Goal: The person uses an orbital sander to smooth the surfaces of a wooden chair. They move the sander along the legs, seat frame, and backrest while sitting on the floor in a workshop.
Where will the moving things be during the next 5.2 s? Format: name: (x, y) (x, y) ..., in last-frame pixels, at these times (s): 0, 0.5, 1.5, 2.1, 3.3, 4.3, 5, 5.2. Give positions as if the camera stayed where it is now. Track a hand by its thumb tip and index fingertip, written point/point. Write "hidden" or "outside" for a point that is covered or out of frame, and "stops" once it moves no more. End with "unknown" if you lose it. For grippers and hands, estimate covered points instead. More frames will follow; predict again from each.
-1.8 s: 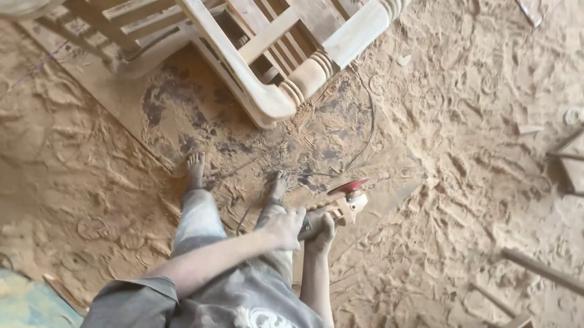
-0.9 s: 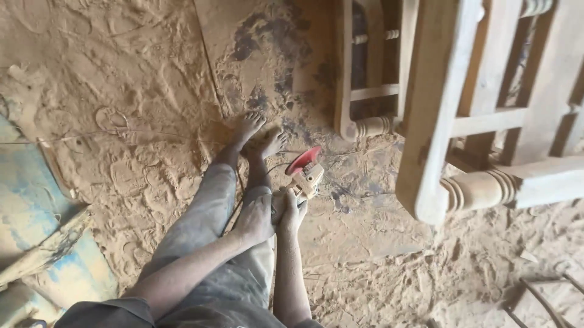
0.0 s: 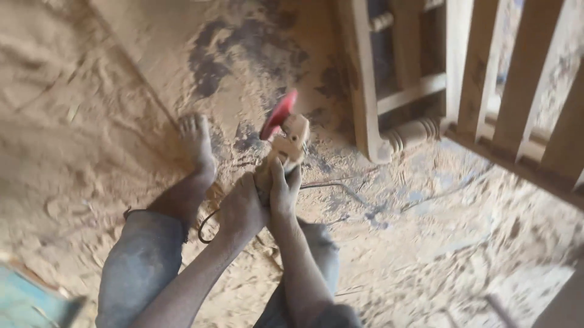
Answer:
electric sander with red disc: (284, 150) (344, 81) (298, 64) (286, 62) (314, 50) (353, 48) (320, 38) (297, 52)
left hand: (274, 184)/(257, 177) (321, 117)/(309, 104) (301, 106)/(282, 103) (297, 118)/(269, 103) (297, 103)/(285, 85) (318, 100)/(310, 65) (307, 98)/(285, 48) (289, 108)/(275, 60)
right hand: (275, 154)/(279, 146) (338, 71)/(341, 66) (286, 69)/(298, 54) (275, 72)/(287, 64) (307, 53)/(303, 48) (358, 39)/(335, 32) (320, 54)/(306, 32) (288, 53)/(278, 35)

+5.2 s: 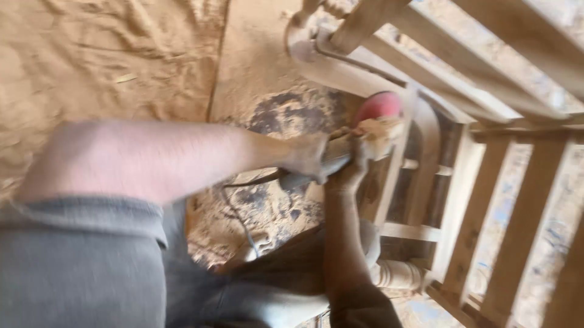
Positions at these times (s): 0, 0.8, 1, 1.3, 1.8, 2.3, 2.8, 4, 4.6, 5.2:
electric sander with red disc: (358, 144) (311, 111) (307, 95) (295, 72) (289, 64) (281, 66) (299, 98) (291, 90) (283, 82) (309, 119)
left hand: (322, 184)/(327, 146) (299, 152)/(303, 140) (298, 137)/(301, 119) (291, 110)/(296, 95) (289, 98)/(296, 87) (281, 101)/(287, 90) (292, 140)/(289, 126) (286, 138)/(287, 126) (283, 129)/(289, 111) (303, 167)/(306, 147)
right hand: (360, 136)/(354, 125) (300, 98)/(302, 95) (294, 79)/(296, 78) (283, 54)/(287, 55) (279, 41)/(283, 46) (266, 44)/(274, 52) (281, 73)/(286, 76) (269, 69)/(274, 68) (257, 62)/(266, 61) (284, 102)/(291, 94)

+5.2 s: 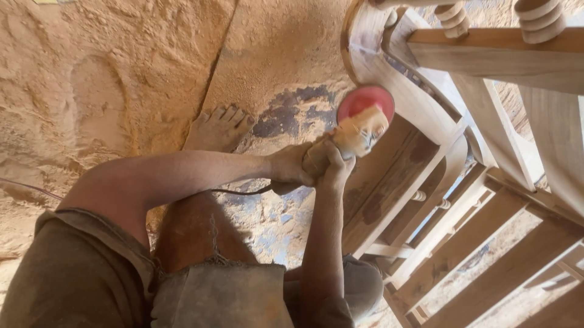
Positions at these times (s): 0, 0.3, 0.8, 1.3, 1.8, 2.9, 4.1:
electric sander with red disc: (347, 139) (339, 99) (341, 128) (335, 98) (342, 127) (356, 132) (358, 114)
left hand: (320, 189)/(324, 154) (319, 157)/(329, 130) (323, 180)/(332, 146) (318, 160)/(330, 134) (332, 182)/(341, 148) (330, 178)/(331, 146) (342, 168)/(347, 141)
right hand: (328, 124)/(338, 108) (307, 75)/(322, 67) (309, 111)/(321, 92) (297, 86)/(324, 71) (309, 116)/(320, 105) (362, 89)/(361, 80) (356, 78)/(355, 73)

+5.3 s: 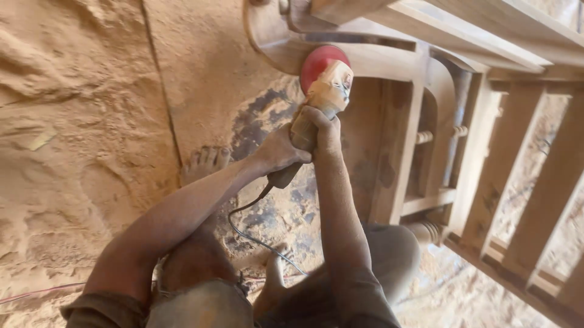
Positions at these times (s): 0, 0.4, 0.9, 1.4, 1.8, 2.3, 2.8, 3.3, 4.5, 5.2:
electric sander with red disc: (318, 107) (294, 104) (305, 101) (268, 80) (288, 102) (339, 108) (306, 100) (366, 108) (384, 100) (304, 100)
left hand: (331, 154)/(322, 119) (317, 155)/(307, 126) (325, 151)/(321, 117) (297, 130)/(293, 95) (313, 154)/(296, 120) (355, 157)/(340, 125) (334, 148)/(318, 115) (372, 157)/(356, 127) (390, 148)/(372, 118) (339, 144)/(323, 113)
right hand: (294, 82)/(294, 73) (267, 90)/(266, 80) (279, 79)/(279, 72) (234, 58)/(242, 48) (257, 92)/(265, 81) (321, 85)/(321, 78) (280, 93)/(282, 84) (351, 77)/(349, 69) (375, 65)/(370, 56) (279, 101)/(279, 90)

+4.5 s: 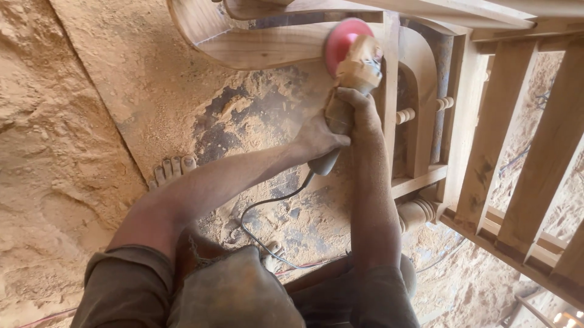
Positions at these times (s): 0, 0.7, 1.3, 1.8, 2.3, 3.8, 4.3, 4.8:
electric sander with red disc: (349, 87) (254, 100) (367, 90) (381, 149) (439, 188) (394, 115) (400, 95) (398, 93)
left hand: (364, 138)/(345, 104) (301, 146)/(282, 110) (375, 138)/(365, 115) (364, 195)/(345, 161) (399, 231)/(378, 182) (409, 163)/(382, 129) (424, 134)/(398, 102) (423, 129)/(392, 97)
right hand: (322, 52)/(320, 38) (223, 106)/(225, 91) (352, 52)/(348, 42) (395, 149)/(388, 129) (474, 183)/(443, 166) (379, 119)/(374, 108) (388, 88)/(385, 77) (384, 84)/(382, 74)

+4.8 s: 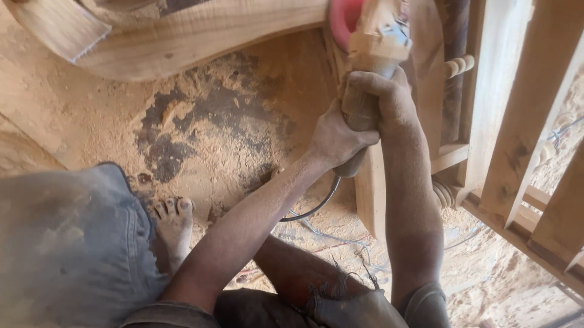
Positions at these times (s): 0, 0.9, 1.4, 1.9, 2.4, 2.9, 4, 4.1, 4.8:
electric sander with red disc: (370, 69) (380, 70) (395, 81) (407, 84) (390, 75) (333, 72) (362, 74) (359, 77) (396, 83)
left hand: (402, 124)/(368, 73) (406, 130)/(370, 84) (408, 142)/(373, 102) (423, 141)/(385, 101) (414, 131)/(383, 86) (374, 118)/(342, 74) (389, 128)/(362, 83) (389, 131)/(357, 89) (419, 134)/(390, 99)
right hand: (347, 60)/(348, 42) (361, 70)/(360, 52) (374, 79)/(373, 63) (387, 75)/(383, 62) (373, 60)/(366, 48) (314, 72)/(327, 30) (348, 69)/(347, 56) (343, 79)/(342, 66) (383, 80)/(379, 67)

